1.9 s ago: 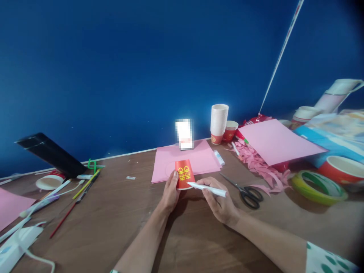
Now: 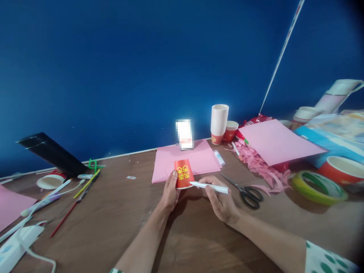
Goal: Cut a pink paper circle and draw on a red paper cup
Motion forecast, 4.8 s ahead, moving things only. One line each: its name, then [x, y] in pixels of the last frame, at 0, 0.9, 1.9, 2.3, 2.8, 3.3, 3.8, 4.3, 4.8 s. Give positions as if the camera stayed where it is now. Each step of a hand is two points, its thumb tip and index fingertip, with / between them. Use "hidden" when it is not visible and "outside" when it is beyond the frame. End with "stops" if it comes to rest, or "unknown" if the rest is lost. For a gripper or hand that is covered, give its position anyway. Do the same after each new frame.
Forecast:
left hand: [176, 172]/[181, 170] [179, 173]/[183, 169] [184, 175]/[185, 169] [183, 175]/[185, 169] [180, 173]/[183, 168] [179, 173]/[183, 172] [178, 173]/[183, 172] stops

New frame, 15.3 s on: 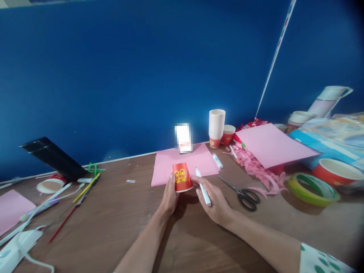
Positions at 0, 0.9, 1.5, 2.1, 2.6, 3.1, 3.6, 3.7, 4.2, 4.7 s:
right hand: [199, 191]/[192, 179] [200, 190]/[192, 177] [201, 192]/[194, 182] [203, 195]/[198, 192] [200, 196]/[195, 193] [200, 195]/[194, 191] [201, 195]/[195, 190] [201, 195]/[195, 191] [203, 193]/[198, 189] [203, 193]/[198, 189]

